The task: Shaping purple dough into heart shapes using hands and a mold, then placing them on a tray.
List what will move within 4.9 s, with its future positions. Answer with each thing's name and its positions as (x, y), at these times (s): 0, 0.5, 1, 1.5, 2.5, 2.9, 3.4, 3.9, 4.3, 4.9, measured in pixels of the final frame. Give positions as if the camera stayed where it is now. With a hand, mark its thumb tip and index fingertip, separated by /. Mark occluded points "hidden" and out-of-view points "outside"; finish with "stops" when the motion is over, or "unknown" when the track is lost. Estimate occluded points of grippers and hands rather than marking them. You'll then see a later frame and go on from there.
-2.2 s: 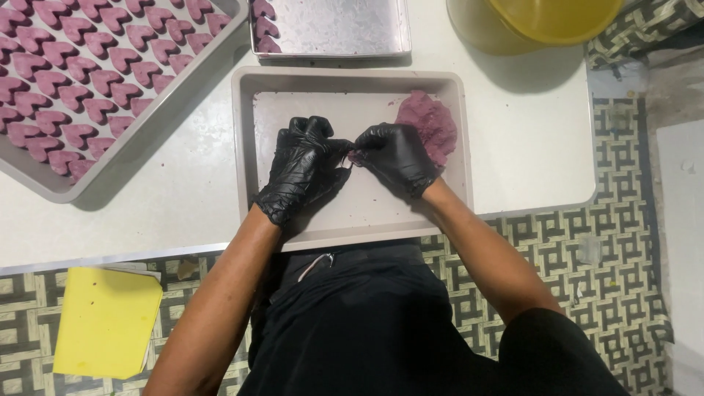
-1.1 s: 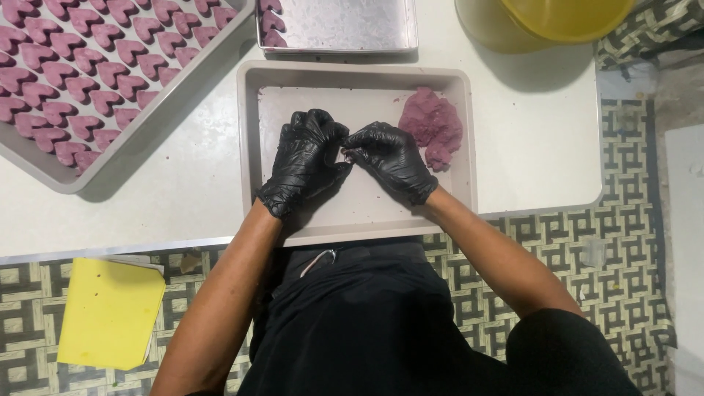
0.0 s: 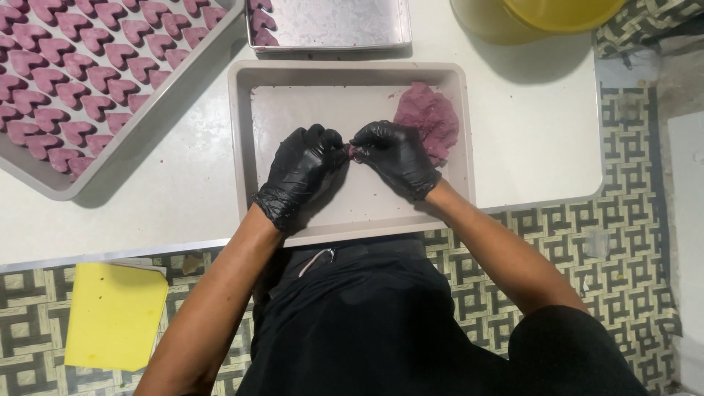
left hand: (313, 133)/(310, 143) (336, 163)/(334, 159) (337, 165)/(335, 159) (348, 193)/(346, 167) (346, 205)/(355, 159) (349, 202)/(353, 158) (354, 184)/(367, 148) (356, 169)/(355, 155) (359, 174)/(356, 150) (354, 189)/(350, 161)
right hand: (351, 153)/(345, 141) (348, 159)/(343, 145) (345, 153)/(342, 149) (367, 155)/(362, 126) (364, 174)/(352, 156) (361, 162)/(352, 144) (444, 152)/(443, 137) (429, 158)/(434, 147) (433, 157)/(430, 144) (380, 157)/(373, 147)

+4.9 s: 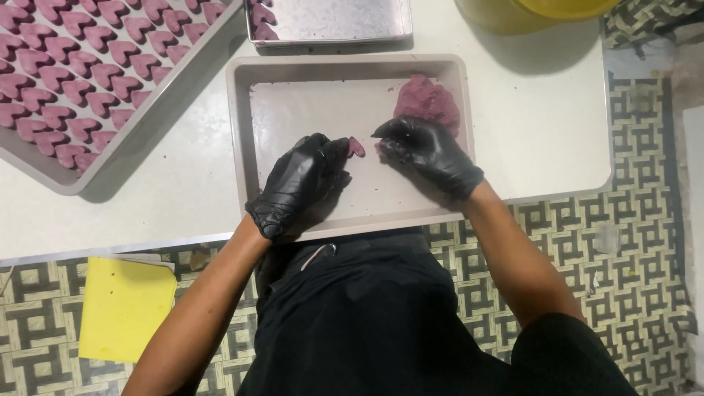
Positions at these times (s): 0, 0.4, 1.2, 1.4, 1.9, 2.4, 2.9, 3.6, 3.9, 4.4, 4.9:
left hand: (354, 182)/(351, 154) (345, 193)/(348, 156) (350, 191)/(347, 147) (360, 186)/(348, 136) (364, 195)/(352, 143) (352, 197)/(347, 152) (348, 200)/(349, 152) (346, 214)/(346, 160) (350, 214)/(347, 162) (353, 206)/(339, 152) (368, 197)/(357, 134)
right hand: (379, 148)/(372, 138) (350, 142)/(346, 141) (359, 140)/(353, 130) (371, 149)/(364, 139) (372, 166)/(364, 157) (375, 155)/(359, 137) (363, 153)/(360, 152) (342, 155)/(333, 142) (336, 153)/(324, 143) (354, 133)/(351, 125) (377, 152)/(370, 137)

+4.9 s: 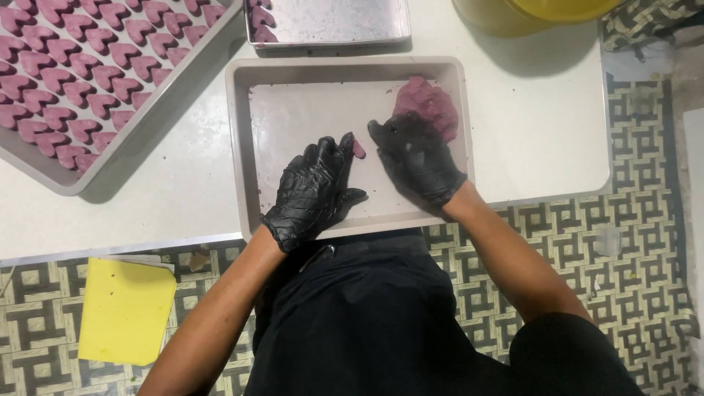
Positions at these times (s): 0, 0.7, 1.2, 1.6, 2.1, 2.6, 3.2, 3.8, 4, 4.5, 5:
left hand: (365, 196)/(355, 134) (355, 200)/(345, 146) (356, 202)/(347, 146) (354, 203)/(344, 146) (351, 199)/(338, 141) (349, 205)/(339, 142) (343, 206)/(337, 144) (344, 205)/(330, 141) (342, 195)/(320, 130) (337, 185)/(316, 125) (348, 199)/(356, 145)
right hand: (375, 151)/(367, 137) (364, 176)/(351, 152) (383, 183)/(368, 154) (385, 182)/(364, 161) (370, 169)/(360, 154) (344, 130)/(347, 133) (361, 164)/(343, 147) (356, 176)/(340, 158) (351, 179)/(337, 139) (339, 154)/(342, 144) (365, 143)/(361, 135)

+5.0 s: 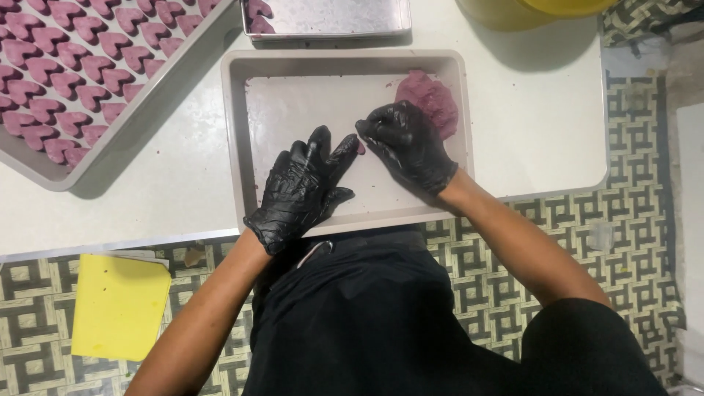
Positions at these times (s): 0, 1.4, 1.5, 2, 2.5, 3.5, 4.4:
left hand: (347, 195)/(356, 140) (345, 193)/(340, 138) (343, 194)/(338, 138) (344, 194)/(339, 137) (342, 194)/(339, 136) (347, 195)/(346, 135) (349, 174)/(340, 130)
right hand: (365, 139)/(361, 131) (340, 141)/(339, 139) (341, 137)/(338, 138) (348, 128)/(351, 129) (343, 135)/(349, 128) (362, 183)/(355, 135) (352, 179)/(352, 124)

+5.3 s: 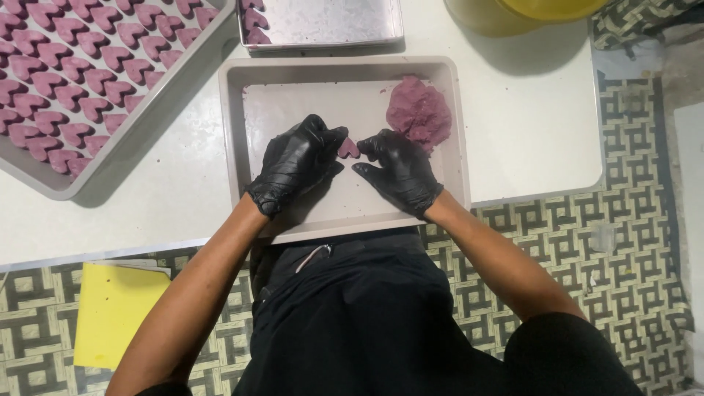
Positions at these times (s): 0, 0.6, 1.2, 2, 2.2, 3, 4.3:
thin metal heart mold: (348, 150) (347, 150) (347, 149) (347, 148) (348, 146) (313, 101) (297, 94)
left hand: (345, 167)/(329, 135) (349, 162)/(348, 147) (350, 162)/(349, 147) (354, 156)/(348, 146) (351, 161)/(346, 152) (321, 98)/(313, 78) (299, 94)/(294, 81)
right hand: (358, 166)/(357, 146) (359, 154)/(360, 150) (356, 153)/(359, 148) (354, 152)/(360, 150) (358, 150)/(363, 148) (355, 144)/(341, 106) (356, 150)/(340, 149)

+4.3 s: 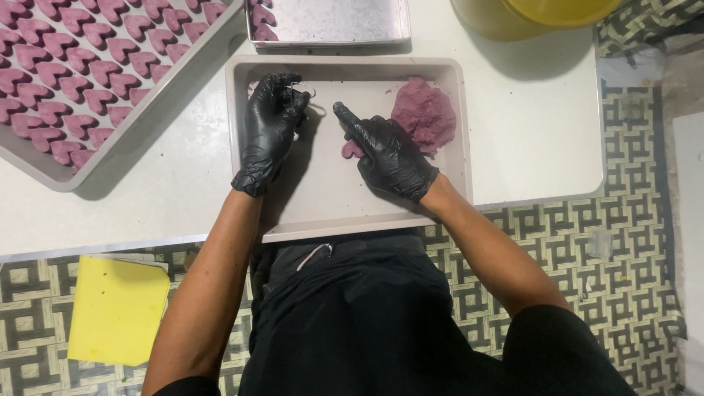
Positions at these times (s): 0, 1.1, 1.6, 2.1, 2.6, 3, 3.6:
purple dough heart: (352, 150) (350, 156) (342, 38) outside outside outside outside
left hand: (305, 94)/(300, 81) (306, 94)/(296, 76) (316, 115)/(323, 104) (319, 119)/(319, 106) (317, 128)/(326, 98) (322, 129)/(337, 127) (320, 116)/(310, 135)
right hand: (361, 152)/(345, 151) (346, 157)/(330, 114) (339, 45)/outside outside outside outside outside

